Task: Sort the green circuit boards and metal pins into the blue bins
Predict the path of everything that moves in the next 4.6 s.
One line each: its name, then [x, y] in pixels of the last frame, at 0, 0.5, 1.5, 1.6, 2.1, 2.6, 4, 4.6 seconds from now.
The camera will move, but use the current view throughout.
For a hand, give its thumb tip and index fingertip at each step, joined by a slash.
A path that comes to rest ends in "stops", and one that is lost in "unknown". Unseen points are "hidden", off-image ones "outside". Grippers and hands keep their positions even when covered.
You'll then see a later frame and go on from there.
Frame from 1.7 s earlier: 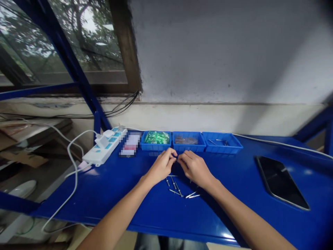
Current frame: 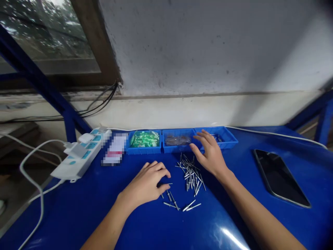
metal pin: [169, 184] [163, 165] [210, 135] [207, 139] hidden hidden hidden hidden
metal pin: [169, 195] [169, 195] [167, 178] [168, 176] [168, 167] [171, 167] hidden hidden
metal pin: [162, 196] [162, 196] [162, 196] [162, 196] [162, 196] [162, 196] [170, 171] hidden
left hand: [169, 182]/[170, 178] [157, 165]/[160, 165] [164, 174]/[165, 175] [165, 172]/[165, 175] [165, 165]/[170, 161] [167, 166]/[168, 168] [166, 166]/[167, 173] [169, 192]/[173, 198]
right hand: [191, 146]/[192, 137] [174, 165]/[172, 159] [217, 135]/[218, 135] [212, 136]/[216, 133] [171, 168]/[172, 172] [173, 166]/[178, 174] [172, 176]/[172, 175] [214, 137]/[219, 130]

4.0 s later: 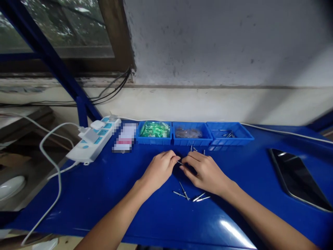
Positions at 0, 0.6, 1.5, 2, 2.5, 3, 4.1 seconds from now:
metal pin: [184, 191] [184, 192] [180, 162] [182, 161] [229, 129] hidden hidden
metal pin: [180, 194] [180, 194] [180, 194] [180, 194] [182, 197] [179, 161] hidden
pile of metal pins: [197, 153] [197, 153] [197, 153] [197, 153] [197, 153] hidden [209, 166]
left hand: [176, 157]/[176, 164] [179, 182]/[182, 188] [173, 164]/[174, 167] [178, 160]/[176, 165] [176, 197]/[178, 186] [173, 159]/[174, 165] [216, 173]/[216, 155]
right hand: [183, 166]/[182, 166] [228, 131]/[234, 124] [185, 167]/[183, 161] [188, 160]/[188, 166] [229, 131]/[233, 136] [183, 166]/[181, 161] [210, 143]/[204, 138]

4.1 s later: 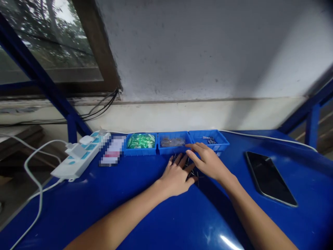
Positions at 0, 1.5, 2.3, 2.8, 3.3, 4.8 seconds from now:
pile of metal pins: [191, 173] [164, 184] stops
metal pin: hidden hidden hidden [158, 172] [162, 166] [162, 165]
left hand: [196, 179]/[196, 162] [152, 165]/[157, 167] [146, 169]/[153, 175] [151, 171]/[152, 176] [156, 167]/[158, 168] [157, 165]/[155, 171]
right hand: [187, 151]/[184, 146] [164, 185]/[161, 165] [168, 169]/[164, 156] [163, 176]/[161, 163] [167, 169]/[164, 169] [168, 167]/[166, 168]

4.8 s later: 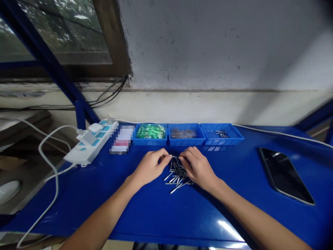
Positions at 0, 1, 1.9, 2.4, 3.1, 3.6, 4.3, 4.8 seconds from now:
metal pin: hidden [168, 157] [175, 158] [176, 156] hidden hidden hidden hidden
left hand: [171, 156]/[168, 162] [163, 159]/[165, 159] [171, 157]/[172, 157] [171, 156]/[173, 161] [171, 160]/[171, 163] [172, 157]/[174, 160] [173, 165]/[177, 166] [170, 166]/[171, 168]
right hand: [181, 159]/[179, 160] [200, 143]/[201, 140] [182, 160]/[178, 159] [184, 159]/[180, 158] [186, 154]/[185, 147] [181, 161]/[178, 161] [213, 136]/[215, 133] [184, 155]/[183, 148]

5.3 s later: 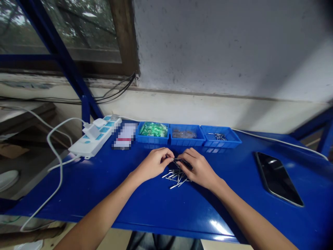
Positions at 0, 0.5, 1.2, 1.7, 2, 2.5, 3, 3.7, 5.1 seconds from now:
metal pin: hidden hidden hidden hidden hidden hidden hidden [174, 165] [179, 157]
left hand: [172, 158]/[174, 159] [171, 157]/[176, 161] [174, 154]/[174, 153] [174, 156]/[177, 160] [172, 163]/[174, 164] [172, 154]/[172, 159] [173, 154]/[173, 160] [172, 162]/[169, 162] [174, 156]/[175, 161]
right hand: [179, 163]/[177, 160] [182, 161]/[178, 158] [188, 155]/[185, 159] [189, 157]/[187, 156] [219, 135]/[222, 132] [180, 158]/[178, 159] [181, 158]/[179, 158] [182, 157]/[181, 149] [186, 158]/[183, 158]

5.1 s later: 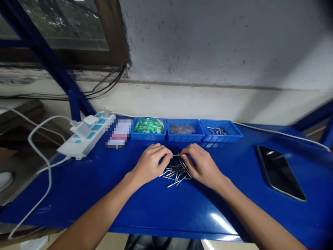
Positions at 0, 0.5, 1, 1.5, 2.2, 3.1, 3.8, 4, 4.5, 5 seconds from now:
metal pin: hidden hidden hidden hidden hidden hidden [170, 158] [171, 153] [177, 154] [173, 152]
left hand: [171, 154]/[171, 159] [168, 152]/[169, 156] [172, 163]/[171, 163] [169, 152]/[170, 156] [169, 151]/[172, 150] [171, 157]/[173, 156] [167, 149]/[165, 154] [165, 144]/[164, 152] [169, 153]/[171, 153] [167, 148]/[168, 153]
right hand: [184, 156]/[180, 156] [182, 157]/[180, 155] [222, 127]/[228, 121] [182, 155]/[181, 148] [182, 149]/[180, 152] [205, 134]/[205, 130] [177, 160]/[175, 153] [176, 158]/[175, 154] [183, 155]/[182, 161] [183, 153]/[181, 153]

